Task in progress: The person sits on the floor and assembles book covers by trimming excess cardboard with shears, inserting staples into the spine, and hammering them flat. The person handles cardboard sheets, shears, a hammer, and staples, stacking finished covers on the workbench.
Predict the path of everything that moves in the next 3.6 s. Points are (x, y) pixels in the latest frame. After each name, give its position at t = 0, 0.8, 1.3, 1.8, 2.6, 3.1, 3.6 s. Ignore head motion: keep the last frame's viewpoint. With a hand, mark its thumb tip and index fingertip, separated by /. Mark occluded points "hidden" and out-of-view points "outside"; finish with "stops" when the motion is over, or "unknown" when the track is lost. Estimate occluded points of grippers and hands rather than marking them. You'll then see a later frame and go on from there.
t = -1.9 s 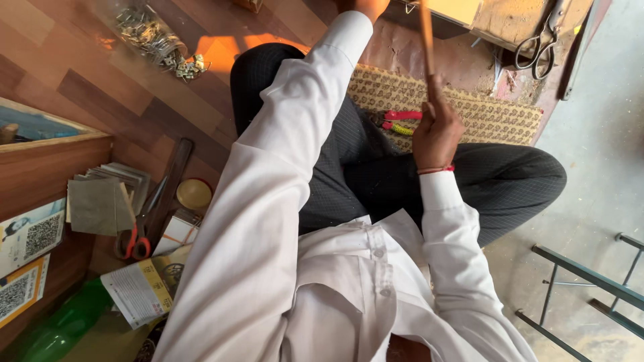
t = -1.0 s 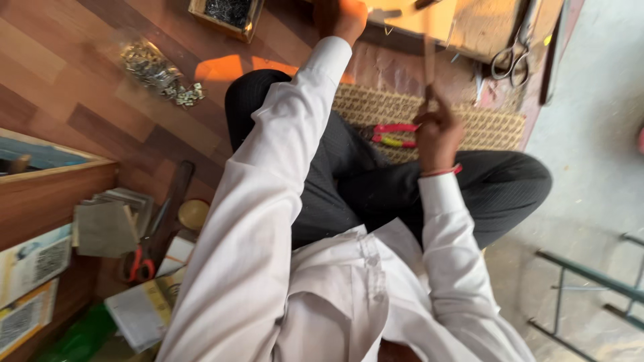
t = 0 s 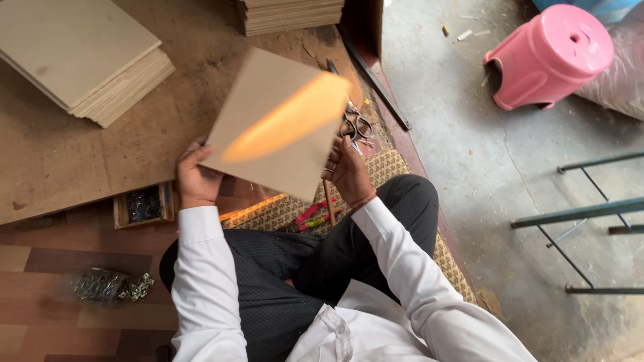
small wooden-handled hammer: (328, 196) (328, 196) (320, 153) (320, 131) (356, 90) (339, 71) (339, 71)
brown cardboard book cover: (280, 123) outside hidden hidden hidden hidden hidden
left hand: (206, 148)/(210, 136) (193, 133)/(220, 130) (202, 137)/(216, 135) (187, 141)/(197, 144) (189, 134)/(185, 139) unknown
right hand: (342, 143)/(324, 138) outside (324, 150)/(325, 128) (326, 162)/(319, 134) (361, 103)/(358, 84) (357, 89)/(357, 76) (340, 98)/(336, 89)

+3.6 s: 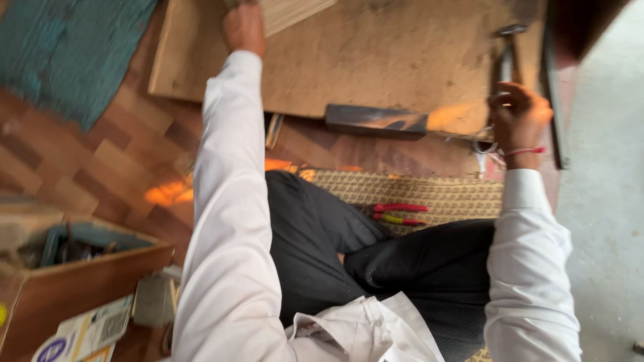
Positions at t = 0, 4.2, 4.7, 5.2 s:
large metal shears: (500, 90) (464, 116) (468, 107) (470, 99)
brown cardboard book cover: hidden (413, 63) (421, 65) (428, 62)
left hand: outside (415, 39)/(410, 43) (428, 52)/(427, 36) (436, 64)/(433, 15)
right hand: (496, 96)/(498, 84) (435, 149)/(475, 131) (427, 140)/(475, 120) (425, 132)/(477, 109)

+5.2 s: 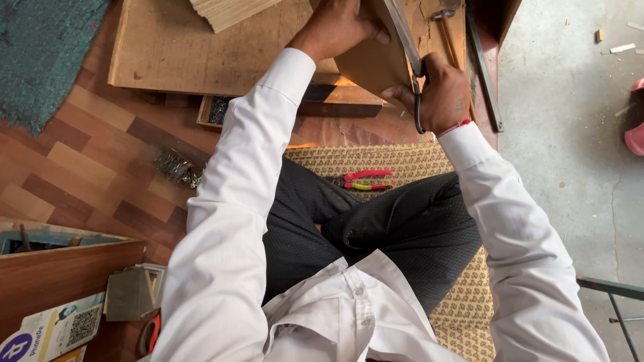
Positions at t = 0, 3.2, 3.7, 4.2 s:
large metal shears: (413, 58) (380, 77) (381, 71) (377, 43)
brown cardboard book cover: (377, 52) hidden hidden (346, 56)
right hand: (380, 97)/(421, 74) (355, 109)/(390, 89) (353, 106)/(389, 85) (345, 78)/(388, 51)

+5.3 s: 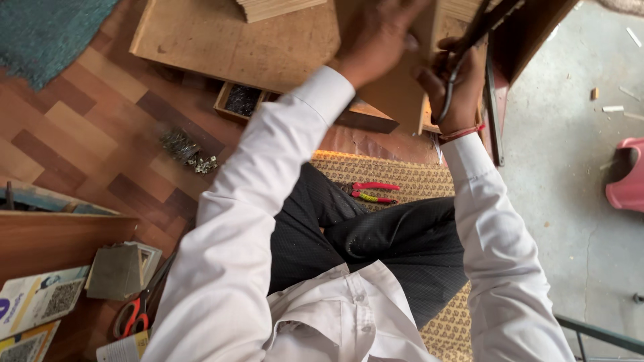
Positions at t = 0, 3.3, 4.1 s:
large metal shears: (467, 42) (464, 70) (580, 226)
brown cardboard book cover: (397, 65) (400, 68) (437, 99)
left hand: (411, 37)/outside (423, 62)/outside (391, 76)/(380, 56)
right hand: (416, 70)/(442, 45) (420, 116)/(452, 109) (526, 232)/(542, 234)

